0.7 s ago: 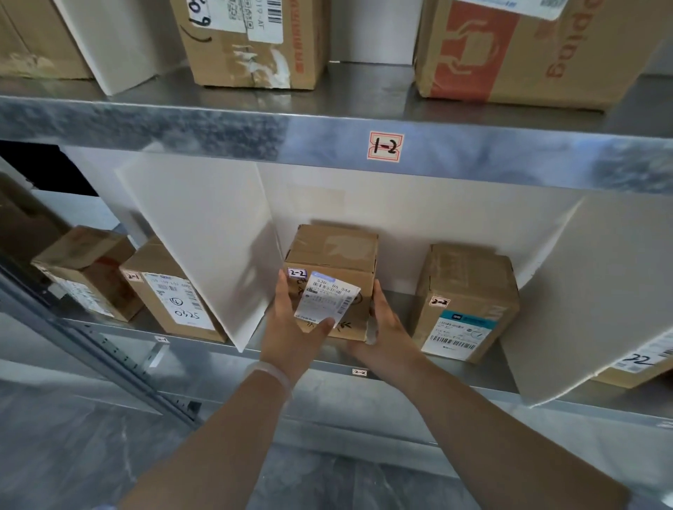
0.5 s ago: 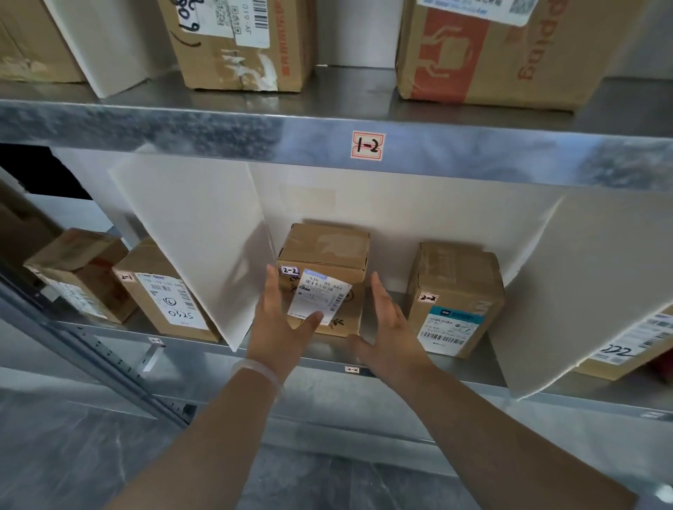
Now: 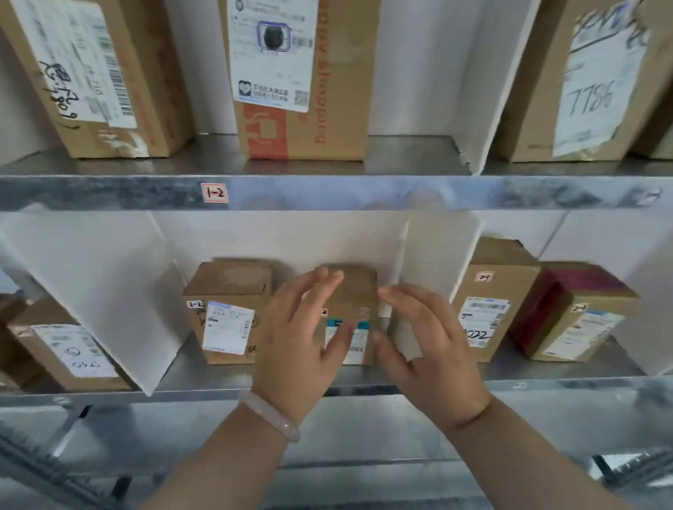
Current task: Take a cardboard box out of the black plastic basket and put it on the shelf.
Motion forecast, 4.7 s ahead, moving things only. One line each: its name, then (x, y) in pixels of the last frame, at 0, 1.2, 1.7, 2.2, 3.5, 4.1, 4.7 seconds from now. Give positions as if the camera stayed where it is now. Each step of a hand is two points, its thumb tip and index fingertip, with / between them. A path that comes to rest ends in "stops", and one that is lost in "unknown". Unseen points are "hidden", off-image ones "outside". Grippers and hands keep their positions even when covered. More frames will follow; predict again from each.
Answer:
cardboard box marked 0325: (71, 345) (71, 345) (71, 345) (71, 345) (71, 345) (85, 321) (58, 311)
left hand: (348, 316)/(338, 274) (510, 339)/(484, 302) (477, 382)/(461, 333) (257, 434)/(223, 381) (35, 346)/(24, 304) (55, 335)/(61, 294) (20, 328)/(10, 270)
right hand: (381, 323)/(387, 284) (510, 349)/(507, 304) (521, 394)/(507, 347) (296, 454)/(271, 386) (28, 358)/(22, 308) (67, 352)/(73, 295) (54, 342)/(59, 282)

